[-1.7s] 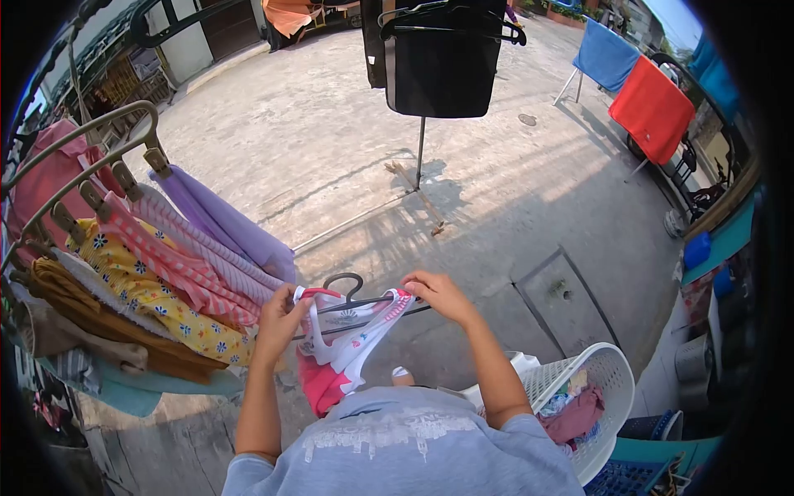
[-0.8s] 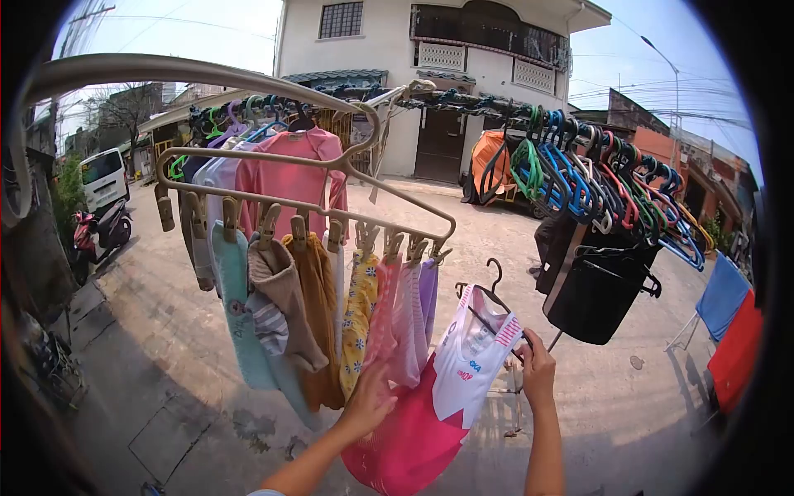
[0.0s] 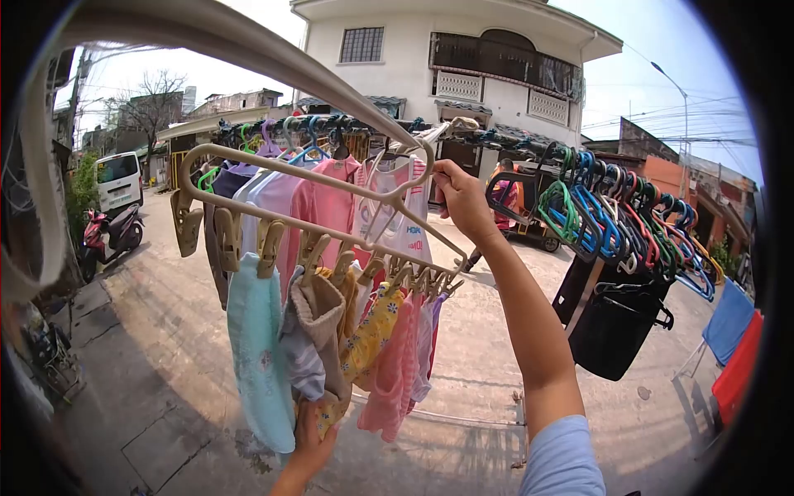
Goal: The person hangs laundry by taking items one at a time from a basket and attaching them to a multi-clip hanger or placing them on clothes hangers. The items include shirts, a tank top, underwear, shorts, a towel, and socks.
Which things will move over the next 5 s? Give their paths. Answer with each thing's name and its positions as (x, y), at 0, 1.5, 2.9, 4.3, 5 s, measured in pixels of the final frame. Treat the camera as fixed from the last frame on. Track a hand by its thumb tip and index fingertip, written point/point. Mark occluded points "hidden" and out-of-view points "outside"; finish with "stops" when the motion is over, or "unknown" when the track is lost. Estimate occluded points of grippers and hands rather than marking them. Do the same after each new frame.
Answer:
white and pink tank top: (395, 229) (340, 190) stops
left hand: (336, 429)/(322, 402) (373, 471)/(381, 468) unknown
right hand: (437, 177)/(429, 173) (456, 221)/(450, 202) unknown

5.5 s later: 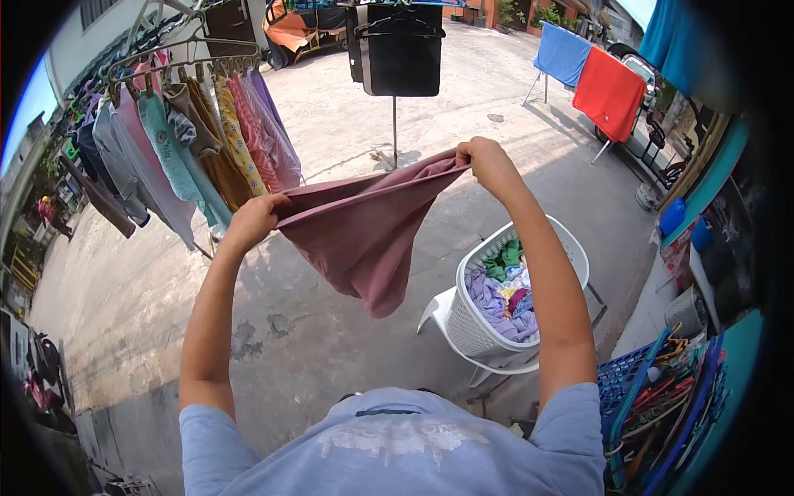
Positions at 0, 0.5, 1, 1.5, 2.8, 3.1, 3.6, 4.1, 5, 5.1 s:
mauve shorts: (368, 229) (352, 216) (335, 263) (362, 338) (375, 357) (316, 351) (303, 292) (303, 228) (264, 240) (266, 241)
left hand: (276, 219)/(291, 206) (254, 166)/(259, 165) (262, 245)/(263, 229) (294, 317)/(307, 309) (363, 361)/(365, 339) (311, 358)/(310, 331) (297, 298)/(294, 273) (297, 234)/(288, 224) (266, 246)/(261, 232) (267, 248)/(262, 234)
right hand: (467, 158)/(464, 164) (450, 184)/(439, 182) (432, 229)/(423, 221) (450, 326)/(443, 326) (396, 341)/(389, 335) (333, 329)/(326, 323) (345, 184)/(340, 183) (316, 44)/(311, 46) outside outside

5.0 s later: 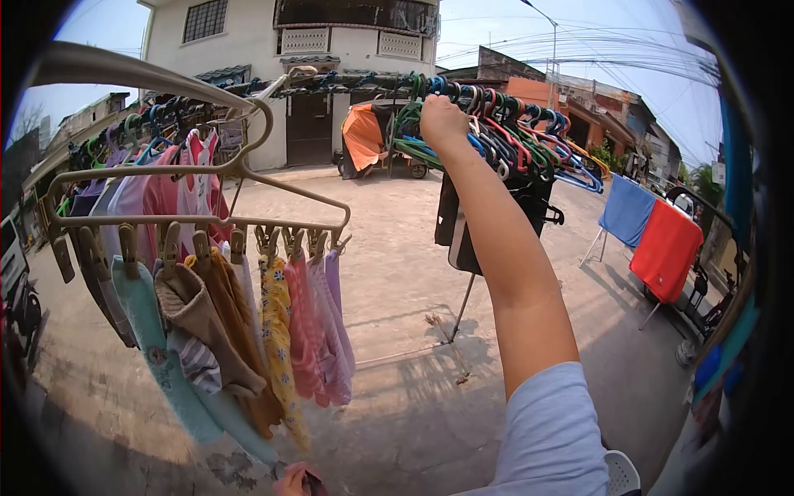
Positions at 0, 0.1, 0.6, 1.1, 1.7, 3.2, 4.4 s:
mauve shorts: (308, 481) (310, 484) (342, 488) (385, 435) (409, 394) (429, 440) (406, 446)
green clothes hanger: (411, 128) (414, 125) (501, 232) (502, 360) (415, 384) (400, 415) (357, 439)
left hand: (309, 489)/(304, 471) (310, 491)/(306, 473) (336, 478)/(335, 459) (368, 426)/(382, 402) (386, 362)/(403, 341) (391, 432)/(391, 405) (378, 430)/(372, 426)
right hand: (428, 114)/(432, 109) (438, 107)/(440, 104) (547, 298)/(547, 286) (503, 390)/(498, 387) (428, 421)/(424, 418) (416, 422)/(414, 413) (440, 428)/(436, 412)

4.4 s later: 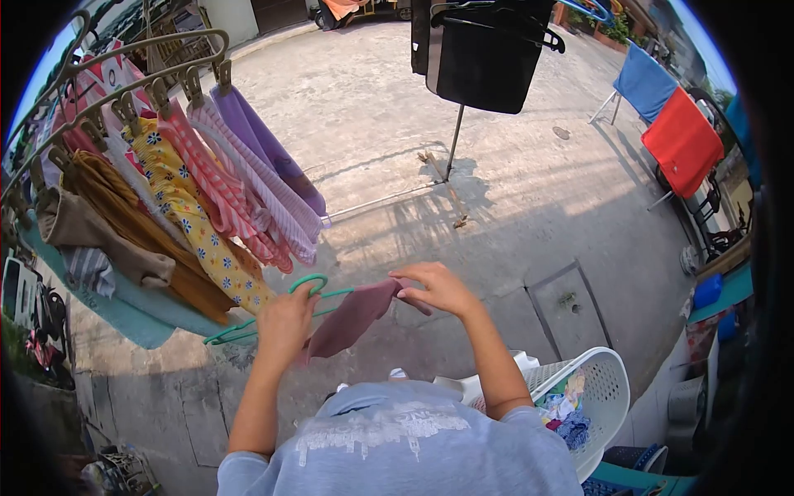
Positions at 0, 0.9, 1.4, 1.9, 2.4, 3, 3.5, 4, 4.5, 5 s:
mauve shorts: (356, 316) (403, 337) (397, 319) (399, 343) (392, 327) (376, 308) (385, 306) (395, 311) (398, 317) (407, 236)
green clothes hanger: (298, 310) (340, 326) (302, 346) (352, 323) (393, 301) (354, 268) (355, 274) (363, 274) (386, 280) (362, 152)
left hand: (317, 298)/(312, 292) (356, 358)/(353, 352) (370, 315)/(379, 320) (322, 323)/(327, 319) (299, 302)/(309, 292) (353, 277)/(352, 255) (354, 265)/(355, 259) (371, 259)/(365, 253) (393, 272)/(385, 264) (329, 273)/(332, 257)
right hand: (400, 291)/(396, 269) (432, 302)/(425, 296) (415, 319)/(404, 309) (453, 322)/(432, 307) (471, 312)/(457, 298) (434, 282)/(426, 270) (462, 290)/(461, 282) (445, 305)/(447, 289) (470, 323)/(462, 305) (449, 172)/(429, 154)

